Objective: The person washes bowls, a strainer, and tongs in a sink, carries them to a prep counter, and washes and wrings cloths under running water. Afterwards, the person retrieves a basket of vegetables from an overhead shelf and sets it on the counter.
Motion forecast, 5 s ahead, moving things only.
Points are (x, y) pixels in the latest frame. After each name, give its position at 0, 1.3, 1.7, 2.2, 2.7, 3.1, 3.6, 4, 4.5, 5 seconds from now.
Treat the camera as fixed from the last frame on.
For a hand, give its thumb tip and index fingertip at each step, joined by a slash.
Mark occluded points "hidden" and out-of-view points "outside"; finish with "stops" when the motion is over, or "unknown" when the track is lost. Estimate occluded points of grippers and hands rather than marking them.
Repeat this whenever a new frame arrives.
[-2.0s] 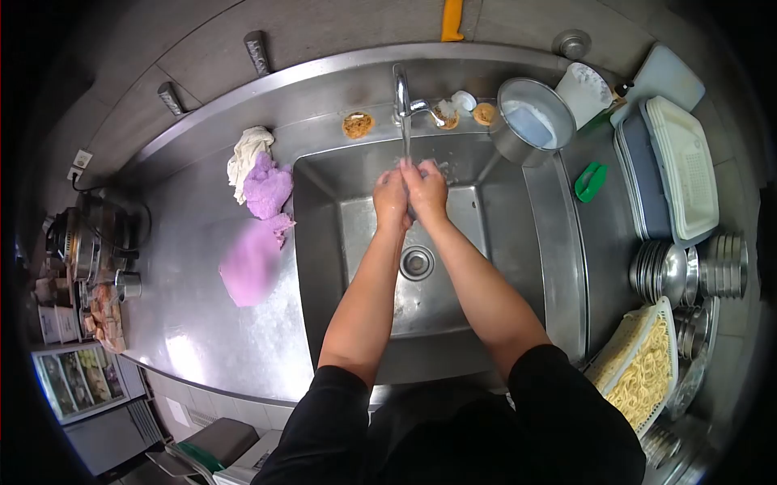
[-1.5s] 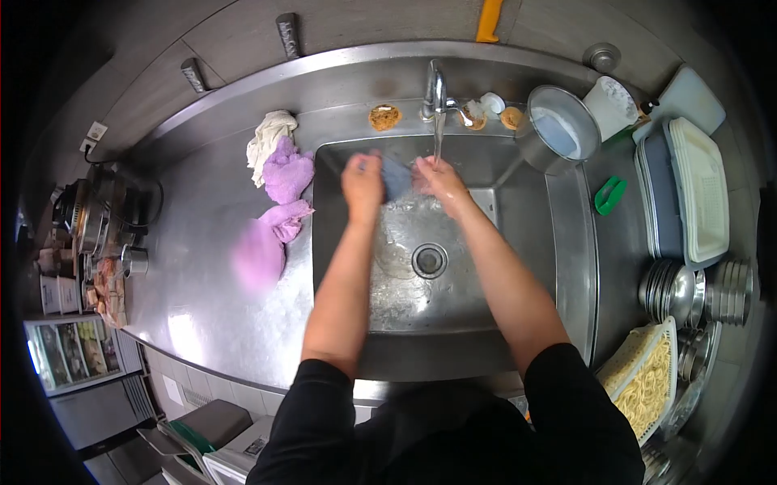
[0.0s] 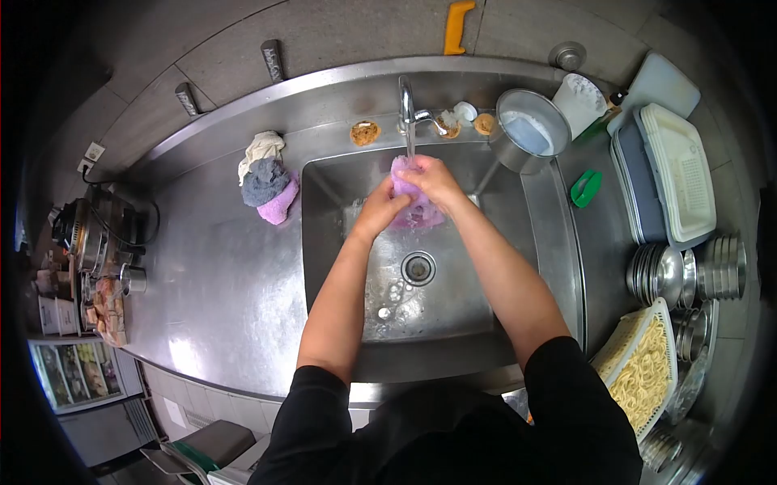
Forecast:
left hand: (411, 198)/(407, 180) (396, 175)/(411, 173) (394, 183)/(409, 190) (397, 175)/(411, 177) (400, 181)/(408, 176) (402, 168)/(410, 170) (408, 178)/(407, 179) (393, 175)/(387, 175) (400, 190)/(411, 186) (395, 184)/(408, 187)
right hand: (400, 173)/(399, 168) (388, 190)/(401, 188) (392, 190)/(399, 188) (418, 172)/(411, 179) (394, 184)/(411, 171) (408, 166)/(413, 172) (418, 183)/(417, 175) (412, 183)/(413, 179) (382, 192)/(395, 189) (392, 196)/(398, 190)

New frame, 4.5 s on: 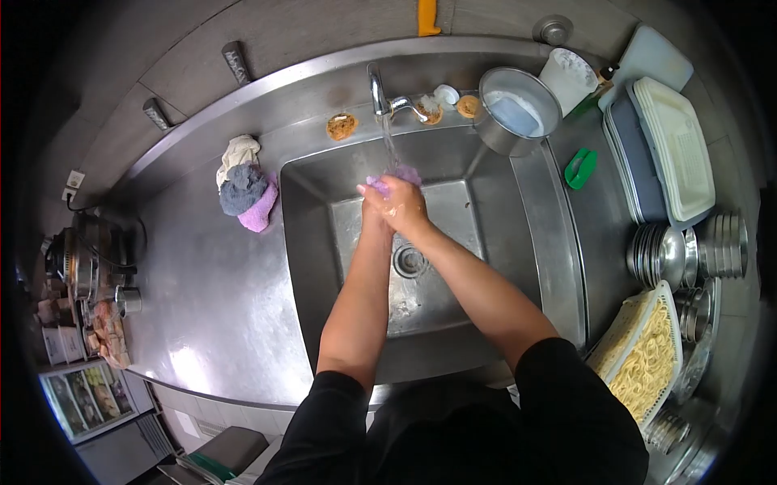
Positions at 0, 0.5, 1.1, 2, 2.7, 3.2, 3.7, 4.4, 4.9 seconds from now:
blue-gray cloth: (242, 189) (242, 189) (242, 189) (242, 189) (237, 182) (246, 216) (309, 299) (295, 317) (314, 314)
pink-lilac cloth: (391, 184) (392, 189) (393, 184) (388, 204) (261, 199) (266, 230) (318, 316) (336, 311) (334, 326)
purple cloth: (257, 212) (257, 212) (257, 212) (257, 212) (268, 229) (278, 264) (275, 294) hidden hidden
left hand: (382, 184)/(394, 178) (378, 178)/(391, 180) (367, 167)/(385, 171) (374, 185)/(379, 190) (271, 202)/(242, 180) (268, 239)/(251, 224) (327, 328)/(303, 310) (336, 340)/(315, 329) (322, 337)/(299, 323)
right hand: (361, 190)/(376, 185) (373, 193)/(379, 185) (398, 164)/(401, 162) (384, 177)/(382, 186) (414, 115)/(426, 119) (394, 178)/(397, 178) (324, 277)/(302, 287) (327, 284)/(306, 287) (325, 294)/(307, 299)

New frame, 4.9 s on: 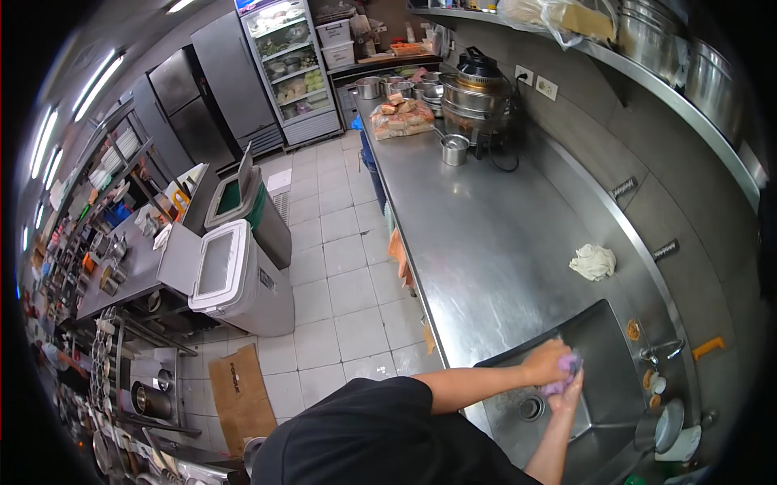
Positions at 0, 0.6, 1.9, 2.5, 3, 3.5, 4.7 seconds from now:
blue-gray cloth: (574, 363) (380, 249) (263, 193) (276, 145) (243, 146) (224, 160) (138, 224)
pink-lilac cloth: (562, 376) (410, 289) (278, 211) (284, 158) (253, 151) (232, 162) (147, 210)
purple cloth: hidden (383, 310) (274, 217) (277, 164) (254, 157) (237, 167) (134, 226)
left hand: (566, 372)/(568, 354) (361, 246)/(373, 249) (260, 161)/(257, 161) (265, 120)/(263, 121) (236, 116)/(233, 118) (217, 129)/(214, 133) (206, 161)/(207, 166)
right hand: (579, 364)/(566, 352) (387, 267)/(406, 247) (307, 151)/(310, 154) (347, 164)/(351, 167) (302, 129)/(304, 130) (268, 136)/(270, 137) (206, 169)/(208, 171)

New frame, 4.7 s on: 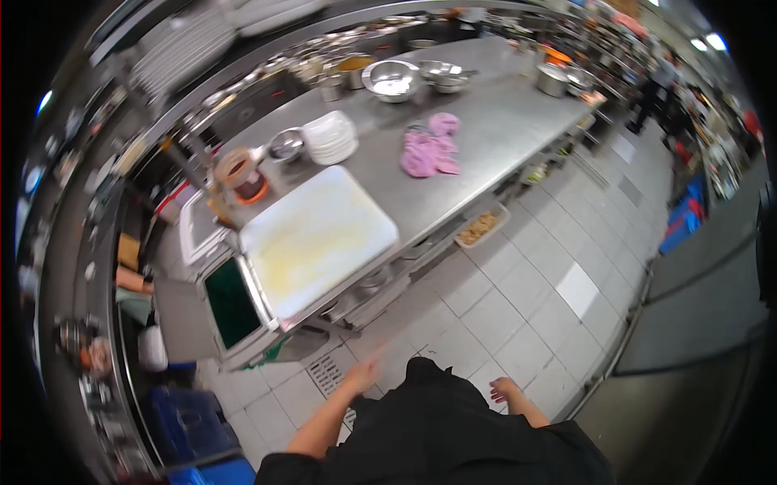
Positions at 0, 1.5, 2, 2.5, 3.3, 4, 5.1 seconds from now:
left hand: (382, 373)/(378, 365) (227, 465)/(230, 463) (190, 426)/(191, 423) (139, 333)/(141, 339) (146, 285)/(148, 286) (139, 231)/(140, 235) (138, 198)/(139, 202)
right hand: (490, 383)/(491, 384) (126, 364)/(126, 361) (112, 323)/(109, 317) (123, 274)/(125, 275) (168, 227)/(169, 230) (166, 176)/(167, 179) (121, 93)/(122, 87)

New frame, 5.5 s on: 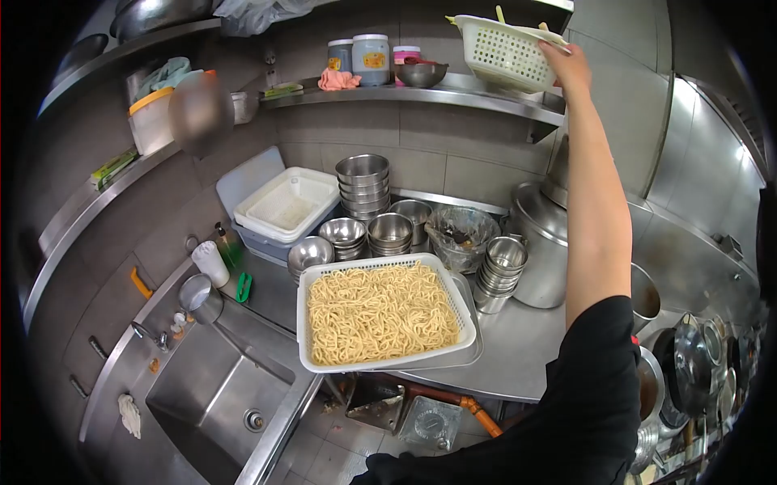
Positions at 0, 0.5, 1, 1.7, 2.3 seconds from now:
white basket of green vegetable stalks: (509, 55) (180, 289) outside outside hidden
left hand: (335, 474)/(332, 471) outside outside outside outside
right hand: (537, 45)/(558, 49) (434, 180)/(446, 146) outside outside outside

